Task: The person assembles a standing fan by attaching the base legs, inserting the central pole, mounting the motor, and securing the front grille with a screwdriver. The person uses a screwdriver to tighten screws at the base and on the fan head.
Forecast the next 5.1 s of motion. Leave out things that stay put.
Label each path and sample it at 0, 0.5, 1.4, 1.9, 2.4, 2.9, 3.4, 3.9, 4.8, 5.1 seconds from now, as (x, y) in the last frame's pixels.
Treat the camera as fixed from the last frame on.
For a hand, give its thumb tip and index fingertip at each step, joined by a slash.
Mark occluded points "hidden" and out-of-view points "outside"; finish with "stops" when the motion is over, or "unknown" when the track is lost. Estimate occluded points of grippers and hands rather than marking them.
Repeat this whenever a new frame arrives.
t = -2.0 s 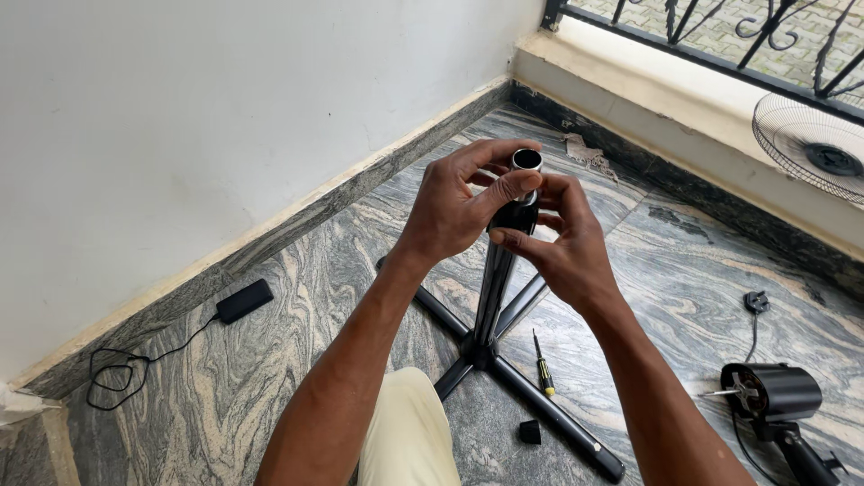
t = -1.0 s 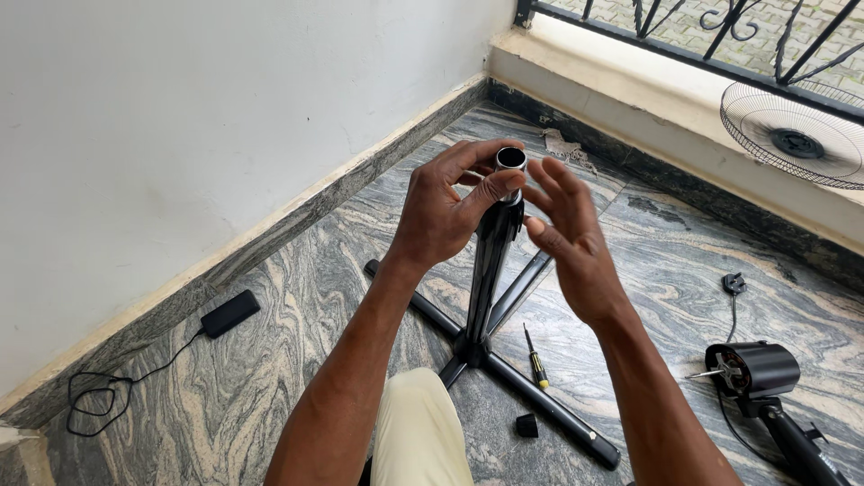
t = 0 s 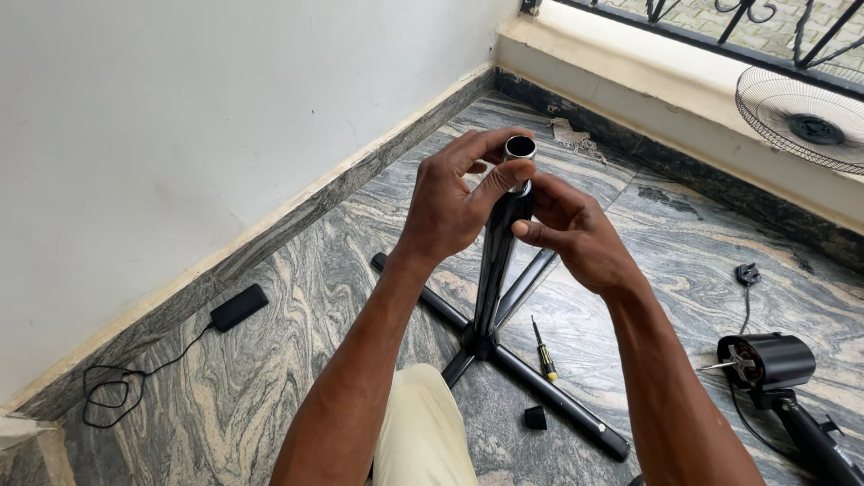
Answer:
black fan stand with chrome-tipped pole: (494, 267) (489, 272) (488, 271) (489, 276) (487, 276) (487, 277) (485, 276) (489, 273) (488, 283) (491, 293)
ribbed black height-lock collar: (513, 211) (508, 215) (507, 211) (506, 217) (504, 219) (506, 217) (504, 220) (508, 214) (511, 221) (502, 237)
left hand: (529, 172)/(528, 139) (523, 176)/(522, 148) (522, 173)/(520, 139) (519, 176)/(516, 140) (515, 180)/(513, 146) (516, 178)/(516, 145) (513, 177)/(512, 144) (520, 176)/(519, 139) (529, 174)/(521, 144) (581, 130)/(590, 134)
right hand: (512, 233)/(516, 173) (513, 238)/(524, 179) (482, 234)/(520, 183) (498, 228)/(526, 167) (489, 240)/(501, 180) (504, 235)/(538, 172) (493, 241)/(509, 164) (479, 229)/(517, 179) (483, 247)/(483, 205) (481, 268)/(474, 232)

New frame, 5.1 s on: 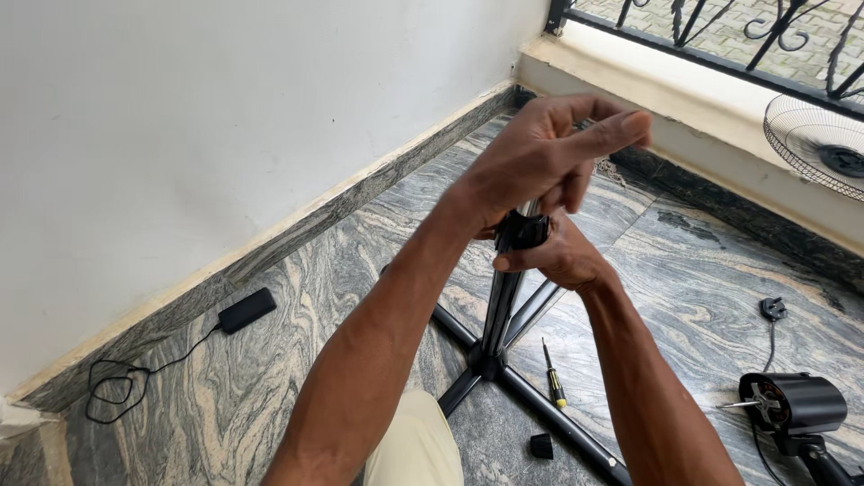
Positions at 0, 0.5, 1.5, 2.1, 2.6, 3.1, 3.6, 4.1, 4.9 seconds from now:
black fan stand with chrome-tipped pole: (505, 290) (508, 275) (516, 263) (533, 247) (527, 252) (484, 251) stops
ribbed black height-lock collar: (521, 234) (536, 222) hidden (554, 188) (542, 185) (482, 190) stops
small black tapered locking sleeve: (541, 446) (541, 446) (541, 403) (673, 162) (565, 134) (481, 144) stops
black fan motor with control column: (803, 432) (803, 432) (803, 432) (803, 432) (803, 432) (803, 432) outside outside hidden
left hand: (615, 125)/(624, 131) (602, 78)/(592, 83) (565, 125)/(545, 157) (594, 191)/(559, 145) (581, 197)/(552, 158) (537, 374)/(495, 341) outside/(642, 460) (666, 469)/(657, 447) outside/(846, 47)
right hand: (497, 264)/(493, 227) (489, 221)/(507, 221) (540, 371)/(563, 387) (641, 206)/(693, 149) (547, 177)/(571, 98) (811, 310)/(827, 282) outside (842, 484)/outside outside

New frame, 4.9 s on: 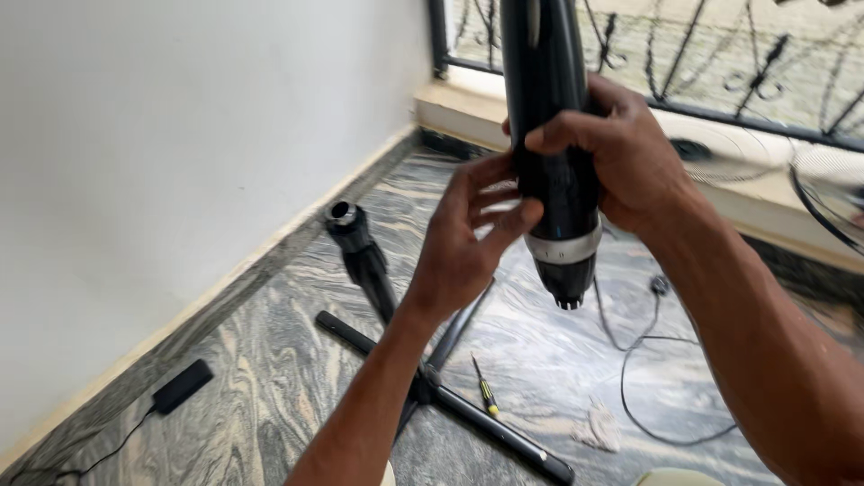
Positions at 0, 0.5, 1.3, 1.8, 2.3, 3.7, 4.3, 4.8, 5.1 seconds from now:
small black tapered locking sleeve: (348, 229) (348, 229) (348, 229) (348, 229) (348, 229) (361, 233) stops
black fan motor with control column: (551, 135) (174, 12) (209, 62) (201, 82) (169, 136) (195, 65) (187, 64) (184, 68) (183, 70)
left hand: (532, 210)/(513, 158) (204, 77)/(233, 20) outside outside/(269, 2) (266, 10)/(280, 10) (303, 156)/(281, 109) (310, 165)/(269, 117) stops
right hand: (541, 146)/(534, 111) outside outside (202, 4)/(227, 13) (245, 113)/(258, 35) (325, 250)/(363, 193) (322, 253)/(362, 186) (324, 248)/(357, 186) (331, 241)/(359, 184)

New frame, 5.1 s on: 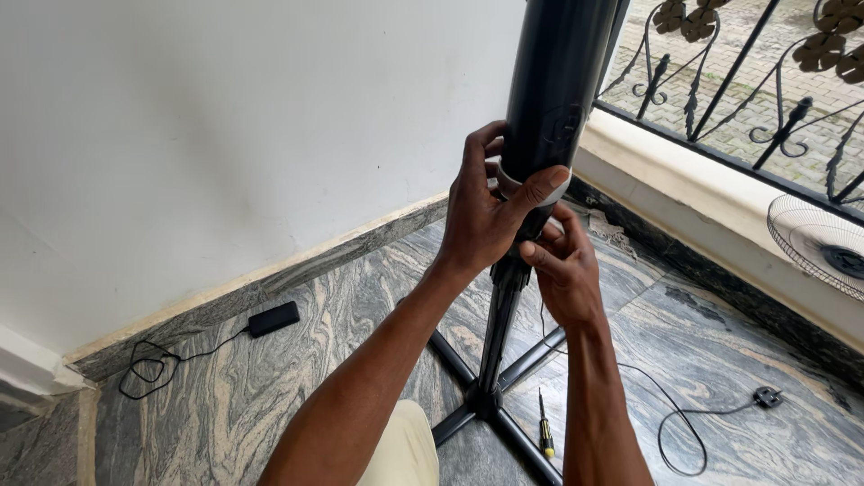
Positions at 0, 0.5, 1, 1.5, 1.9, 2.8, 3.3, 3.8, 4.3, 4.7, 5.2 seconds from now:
black fan motor with control column: (553, 94) (552, 105) (554, 103) (560, 58) (559, 55) (566, 41) stops
left hand: (549, 180)/(507, 125) (553, 184)/(510, 123) (551, 178)/(508, 122) (554, 180)/(512, 125) (555, 188)/(513, 134) (555, 186)/(514, 133) (553, 183)/(513, 133) (551, 186)/(512, 134) (553, 191)/(516, 141) stops
right hand: (513, 245)/(542, 200) (507, 253)/(529, 216) (499, 244)/(541, 208) (515, 242)/(554, 197) (510, 250)/(548, 203) (508, 247)/(551, 205) (508, 248)/(553, 197) (517, 250)/(552, 190) (511, 252)/(563, 206) (518, 253)/(546, 202) (516, 260)/(539, 215)

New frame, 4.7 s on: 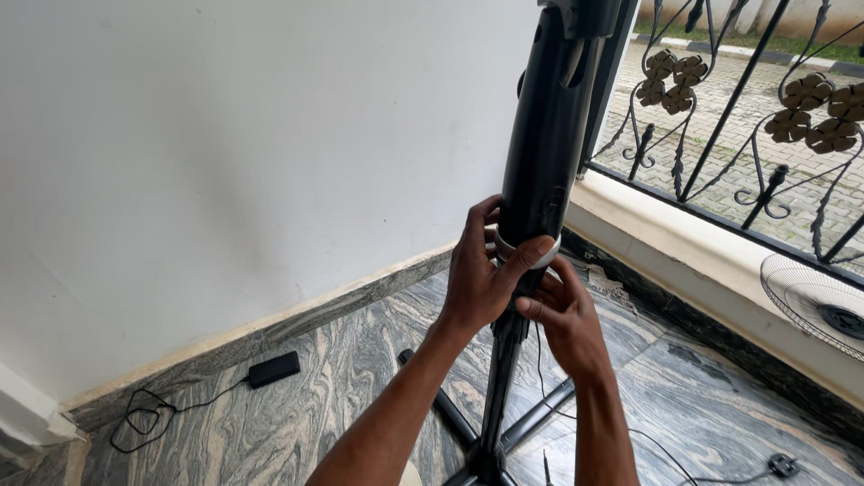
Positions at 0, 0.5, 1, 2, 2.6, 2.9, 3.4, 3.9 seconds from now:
black fan motor with control column: (551, 121) (550, 123) (550, 128) (549, 141) stops
left hand: (540, 249)/(507, 200) (543, 250)/(507, 200) (542, 250)/(506, 199) (537, 252)/(505, 201) (536, 248)/(505, 199) (534, 249)/(508, 200) (567, 203)/(524, 158) (576, 196)/(523, 149)
right hand: (510, 303)/(535, 255) (508, 309)/(529, 266) (508, 309)/(514, 275) (488, 295)/(495, 281) (492, 277)/(504, 283) (495, 310)/(496, 281) (478, 285)/(507, 280) (472, 295)/(503, 278)

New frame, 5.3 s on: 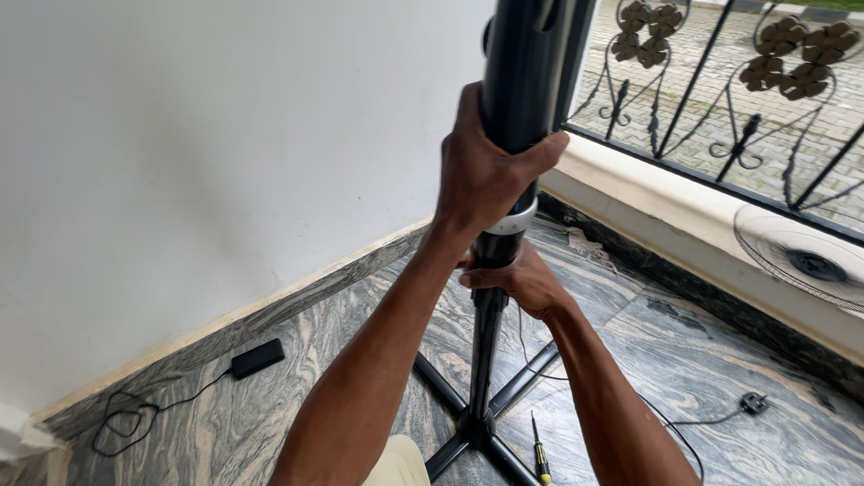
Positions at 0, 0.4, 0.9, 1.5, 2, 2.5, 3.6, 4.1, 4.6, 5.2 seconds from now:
black fan motor with control column: (524, 88) (614, 13) (614, 13) (614, 13) (614, 13) (614, 13) hidden hidden hidden hidden
left hand: (563, 143)/(515, 92) (579, 228)/(519, 175) outside outside unknown
right hand: (463, 287)/(473, 262) (560, 416)/(562, 372) outside outside outside outside outside outside outside outside

